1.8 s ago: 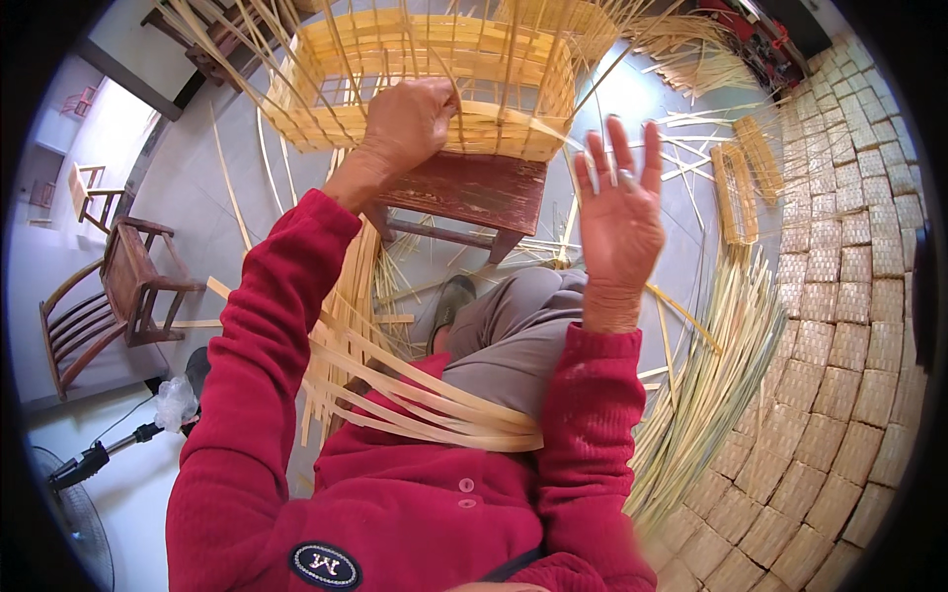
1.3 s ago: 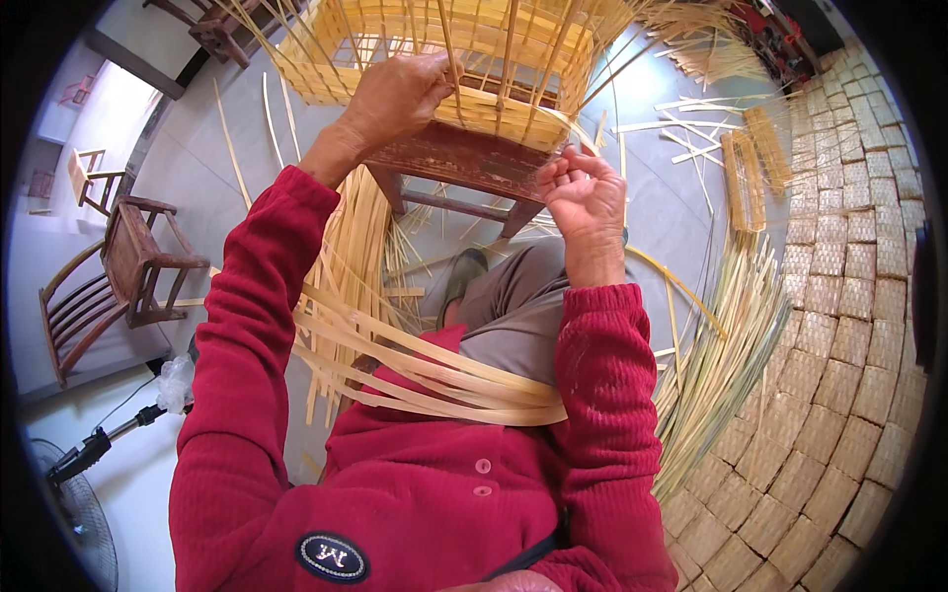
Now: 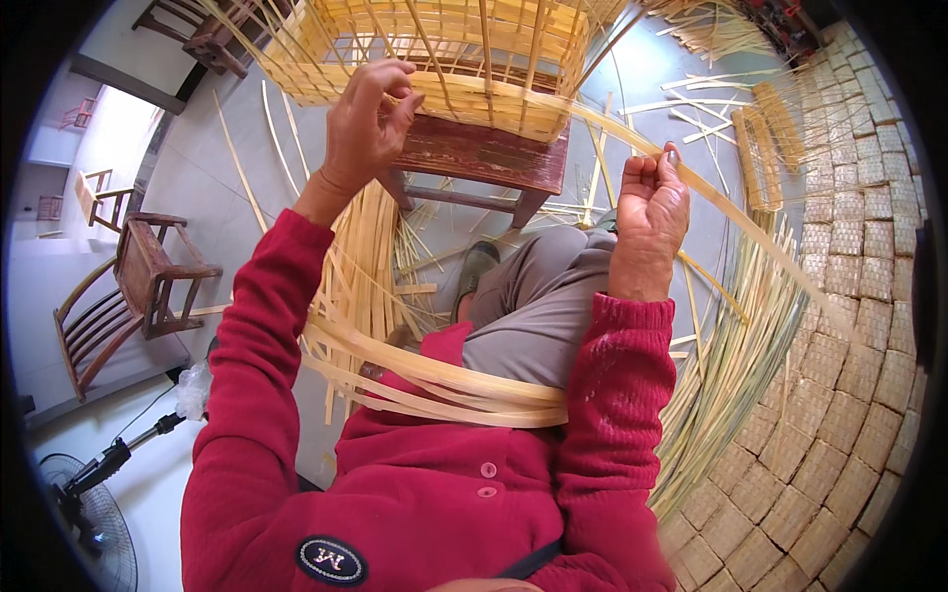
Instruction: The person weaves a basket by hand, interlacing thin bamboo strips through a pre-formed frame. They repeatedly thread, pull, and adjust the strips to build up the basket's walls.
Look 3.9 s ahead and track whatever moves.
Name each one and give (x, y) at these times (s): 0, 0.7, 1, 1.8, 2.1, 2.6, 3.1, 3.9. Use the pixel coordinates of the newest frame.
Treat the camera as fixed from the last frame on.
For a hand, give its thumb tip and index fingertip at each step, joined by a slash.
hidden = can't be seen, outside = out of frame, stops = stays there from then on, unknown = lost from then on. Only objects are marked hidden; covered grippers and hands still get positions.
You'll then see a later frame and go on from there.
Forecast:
rectangular woven bamboo basket: (430, 52) (436, 43) (421, 38) (453, 40) (440, 35) (482, 31) (453, 47) (422, 23)
long bamboo weaving strip: (667, 160) (668, 157) (648, 154) (617, 222) (635, 206) (609, 193) (520, 184) (575, 189)
left hand: (423, 95)/(417, 74) (519, 87)/(515, 81) (509, 94)/(510, 84) (520, 84)/(519, 77) (500, 64)/(507, 51) (471, 61)/(477, 53) (409, 92)/(412, 85) (353, 62)/(363, 57)
right hand: (674, 150)/(666, 144) (660, 153)/(673, 133) (670, 112)/(621, 88) (582, 128)/(571, 121) (558, 108)/(540, 99) (525, 101)/(562, 84) (461, 151)/(472, 130) (429, 90)/(423, 82)

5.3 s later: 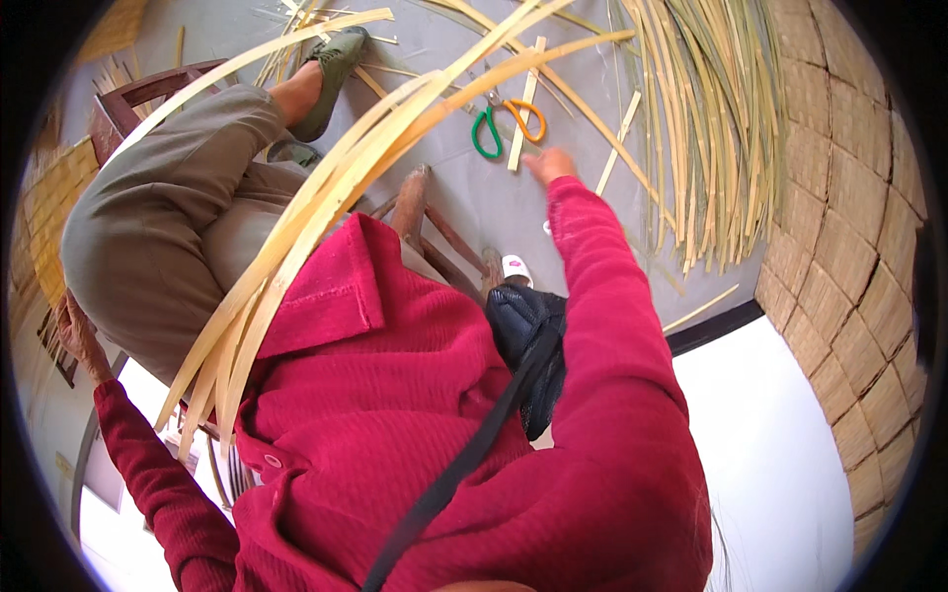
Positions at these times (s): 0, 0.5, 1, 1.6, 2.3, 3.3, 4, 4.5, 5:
rectangular woven bamboo basket: (52, 222) (61, 239) (68, 257) (64, 271) (64, 271) (64, 271) (65, 266) (67, 252) (62, 277)
long bamboo weaving strip: (230, 68) (167, 112) (81, 198) (63, 255) (65, 224) (124, 296) hidden (69, 229) (82, 190)
short bamboo strip: (526, 104) (496, 138) (629, 105) hidden (116, 100) (73, 148) (68, 149) (73, 152) (73, 170)
left hand: (70, 295)/(72, 285) (70, 301)/(69, 293) (89, 236)/(47, 251) (84, 282)/(72, 271) (67, 258)/(61, 251) (75, 260)/(57, 267) (75, 260)/(57, 268) (70, 262)/(59, 264) (71, 294)/(53, 324)
right hand: (528, 160)/(540, 162) (517, 172)/(524, 181) (653, 171)/(654, 162) (45, 199)/(45, 189) (76, 184)/(81, 188) (50, 231)/(55, 219) (47, 237)/(54, 233) (49, 214)/(56, 205) (59, 159)/(64, 167)

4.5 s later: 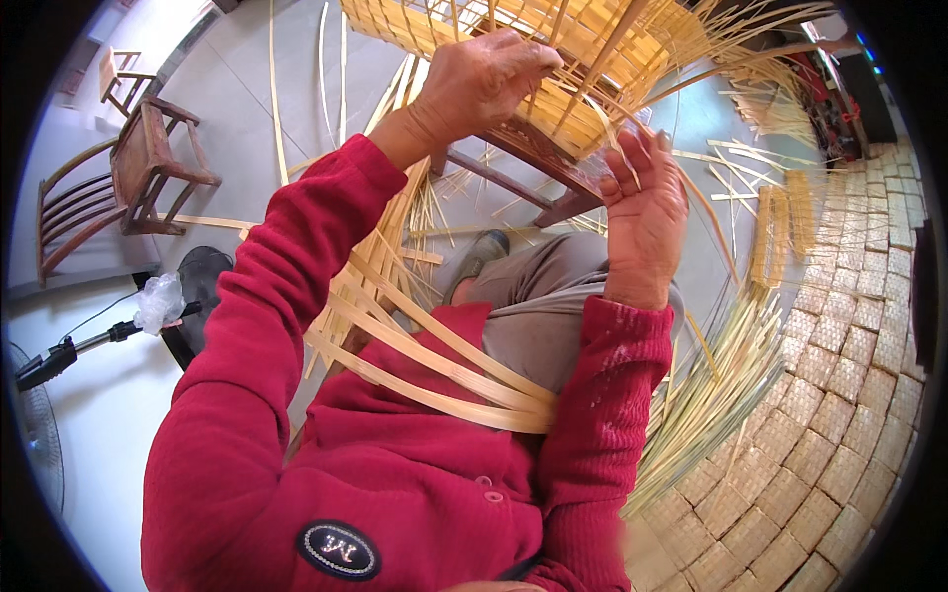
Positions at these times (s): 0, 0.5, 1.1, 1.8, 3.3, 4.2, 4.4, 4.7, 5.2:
rectangular woven bamboo basket: (533, 44) (523, 34) (529, 58) (547, 88) (521, 26) (519, 47) (512, 48) (530, 53) (553, 63)
long bamboo weaving strip: (610, 133) (609, 130) (621, 144) (634, 160) (634, 160) (634, 160) (634, 160) (634, 160) (620, 184)
short bamboo strip: (652, 136) (630, 120) (633, 123) (748, 171) (635, 97) (624, 84) (615, 89) (609, 89) (595, 85)
left hand: (543, 69)/(562, 59) (506, 55)/(503, 3) (538, 41)/(523, 22) (525, 28)/(529, 15) (552, 55)/(568, 41) (522, 67)/(562, 47) (520, 71)/(569, 55) (521, 61)/(566, 54) (524, 49)/(562, 30)
right hand: (663, 144)/(649, 134) (679, 158)/(664, 152) (670, 143)/(648, 134) (755, 241)/(740, 231) (654, 122)/(651, 116) (645, 108)/(645, 108) (639, 113)/(638, 110) (634, 113)/(634, 111) (620, 107)/(619, 108)

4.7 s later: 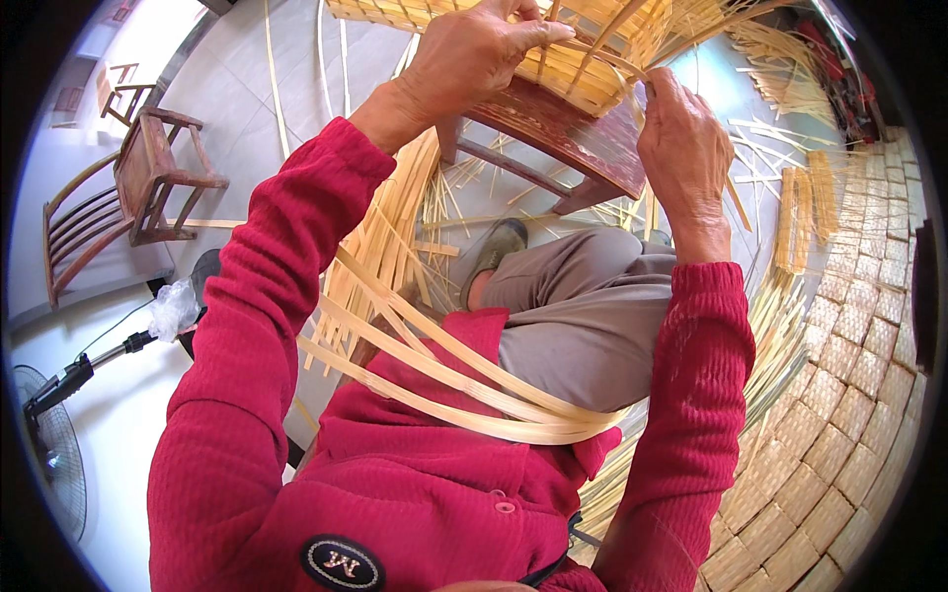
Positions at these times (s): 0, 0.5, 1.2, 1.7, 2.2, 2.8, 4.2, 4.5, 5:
rectangular woven bamboo basket: (533, 30) (558, 40) (580, 50) (545, 37) (553, 39) (566, 51) (564, 45) (564, 53) (550, 9)
long bamboo weaving strip: (637, 118) (640, 173) (676, 213) hidden hidden hidden hidden hidden (594, 57)
short bamboo strip: (625, 67) (609, 63) (614, 72) (616, 86) (610, 93) (605, 102) (566, 73) (559, 75) (587, 54)
left hand: (523, 40)/(574, 29) (525, 26)/(567, 1) (537, 28)/outside (593, 82)/(632, 49) (596, 92)/(590, 77) (588, 99)/(590, 90) (516, 71)/(557, 47) (541, 84)/(536, 76) (545, 69)/(540, 43)
right hand: (654, 93)/(655, 92) (638, 86)/(637, 88) (643, 92)/(630, 95) (618, 99)/(617, 92) (611, 105)/(620, 106) (610, 108)/(623, 110) (572, 76)/(609, 81) (569, 66)/(584, 67) (619, 59)/(626, 55)

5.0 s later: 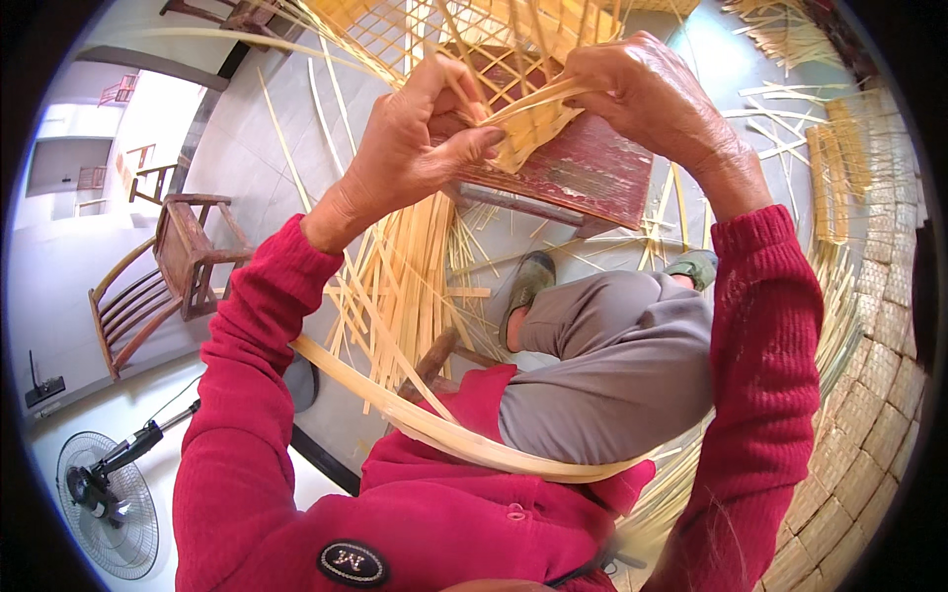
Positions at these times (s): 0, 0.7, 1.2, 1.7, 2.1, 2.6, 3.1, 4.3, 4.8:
rectangular woven bamboo basket: (481, 59) (478, 45) (467, 47) (467, 64) (461, 49) (459, 49) (445, 36) (458, 37) (461, 34)
long bamboo weaving strip: (541, 101) (613, 96) (655, 182) (716, 100) (724, 101) (676, 138) (676, 293) (671, 249) (688, 204)
short bamboo strip: (536, 96) (561, 80) (551, 78) (541, 92) (562, 83) (563, 111) (538, 154) (584, 143) (579, 42)
left hand: (493, 133)/(480, 104) (453, 119)/(446, 121) (452, 124)/(442, 123) (459, 119)/(451, 119) (457, 120)/(445, 120) (459, 134)/(447, 131) (481, 140)/(471, 130) (490, 134)/(476, 128) (484, 122)/(478, 118)
right hand: (576, 87)/(584, 79) (657, 64)/(660, 64) (585, 128)/(559, 161) (690, 81)/(664, 53) (674, 88)/(654, 60) (651, 91)/(630, 87) (502, 113)/(478, 68) (630, 44)/(597, 24) (699, 92)/(665, 79)

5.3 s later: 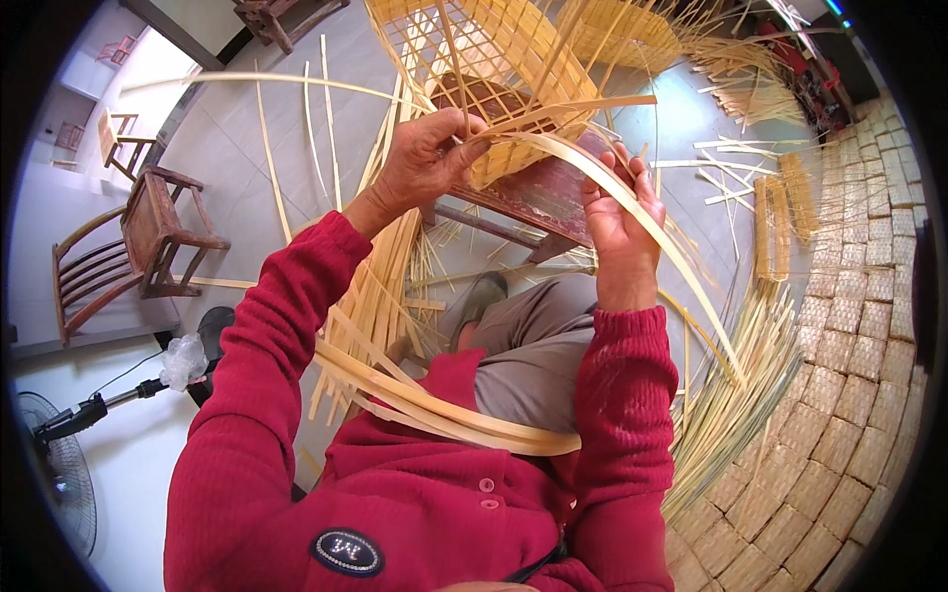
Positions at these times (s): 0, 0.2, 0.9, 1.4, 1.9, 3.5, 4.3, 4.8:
rectangular woven bamboo basket: (481, 71) (485, 81) (480, 92) (487, 90) (477, 78) (464, 71) (475, 103) (473, 110)
long bamboo weaving strip: (637, 210) (643, 190) (635, 218) (634, 215) (642, 207) (668, 92) (615, 135) (605, 135)
short bamboo strip: (570, 107) (573, 104) (575, 119) (577, 99) (573, 134) (536, 93) (503, 122) (494, 130)
left hand: (486, 143)/(483, 140) (489, 144)/(485, 142) (484, 160)/(481, 151) (482, 149)/(477, 148) (485, 160)/(480, 153) (435, 122)/(423, 141) (402, 126)/(427, 111) (389, 136)/(401, 124)
right hand: (649, 174)/(631, 158) (670, 156)/(651, 147) (665, 163)/(649, 151) (664, 160)/(650, 152) (668, 174)/(651, 163) (607, 97)/(604, 88) (596, 123)/(595, 119) (598, 130)/(590, 121)

